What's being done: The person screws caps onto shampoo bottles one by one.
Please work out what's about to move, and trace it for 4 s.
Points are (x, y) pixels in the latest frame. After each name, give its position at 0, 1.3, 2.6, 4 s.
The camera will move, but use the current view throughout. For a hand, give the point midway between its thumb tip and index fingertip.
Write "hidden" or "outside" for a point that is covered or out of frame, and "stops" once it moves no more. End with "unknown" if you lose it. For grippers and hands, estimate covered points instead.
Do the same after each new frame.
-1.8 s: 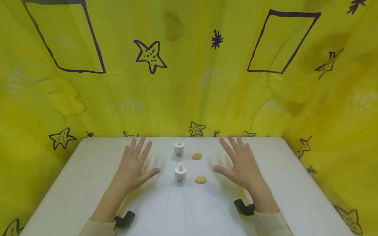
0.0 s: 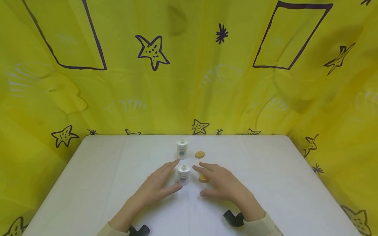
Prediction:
gold bottle cap: (203, 178) (201, 179) (193, 175) (192, 171)
left hand: (183, 173) (184, 174) (189, 181) (189, 177)

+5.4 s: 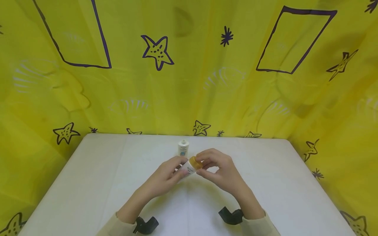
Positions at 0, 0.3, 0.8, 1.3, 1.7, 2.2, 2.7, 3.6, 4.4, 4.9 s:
white shampoo bottle with purple label: (187, 170) (187, 171) (189, 172) (189, 173) (188, 172) (188, 170) (188, 171) (187, 178) stops
gold bottle cap: (196, 163) (196, 164) (197, 167) (197, 168) (197, 167) (196, 165) (196, 166) (198, 174) stops
left hand: (192, 168) (192, 170) (193, 172) (194, 173) (193, 172) (192, 171) (193, 171) (194, 178) (195, 180) (197, 180)
right hand: (199, 167) (202, 169) (201, 172) (200, 172) (200, 170) (198, 171) (198, 171) (198, 179) (200, 179) (200, 176)

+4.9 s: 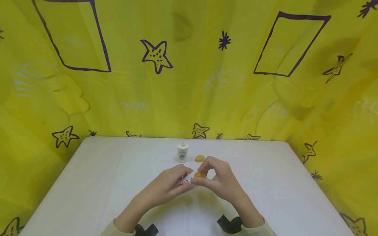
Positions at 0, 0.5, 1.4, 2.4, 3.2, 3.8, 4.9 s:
gold bottle cap: (200, 176) (200, 174) (196, 173) (195, 173) (189, 169) (189, 169) (188, 172)
left hand: (196, 182) (196, 179) (192, 180) (190, 181) (192, 174) stops

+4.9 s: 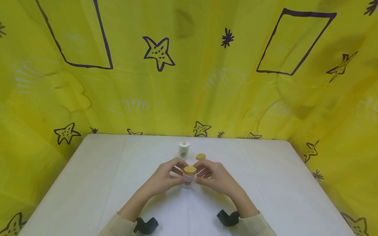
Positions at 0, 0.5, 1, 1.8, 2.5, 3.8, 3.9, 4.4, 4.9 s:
gold bottle cap: (201, 157) (201, 157) (201, 157) (201, 156) (199, 152) (198, 146) (197, 146) (197, 146) (194, 147)
left hand: (190, 174) (179, 160) (175, 146) (186, 150) (185, 151) (186, 154) stops
right hand: (197, 175) (208, 161) (206, 156) (201, 157) (201, 152) (202, 148) (202, 148) (201, 148) (199, 151)

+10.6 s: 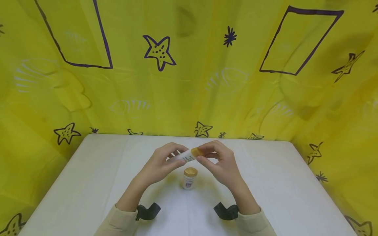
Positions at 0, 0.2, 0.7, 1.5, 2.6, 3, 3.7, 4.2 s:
white shampoo bottle with teal label: (186, 157) (187, 157) (185, 159) (185, 168) (189, 163) stops
gold bottle cap: (196, 152) (197, 152) (197, 153) (198, 161) (202, 158) (203, 157) stops
left hand: (189, 157) (190, 158) (188, 158) (189, 168) (196, 164) stops
right hand: (202, 155) (202, 154) (201, 158) (199, 164) (203, 159) stops

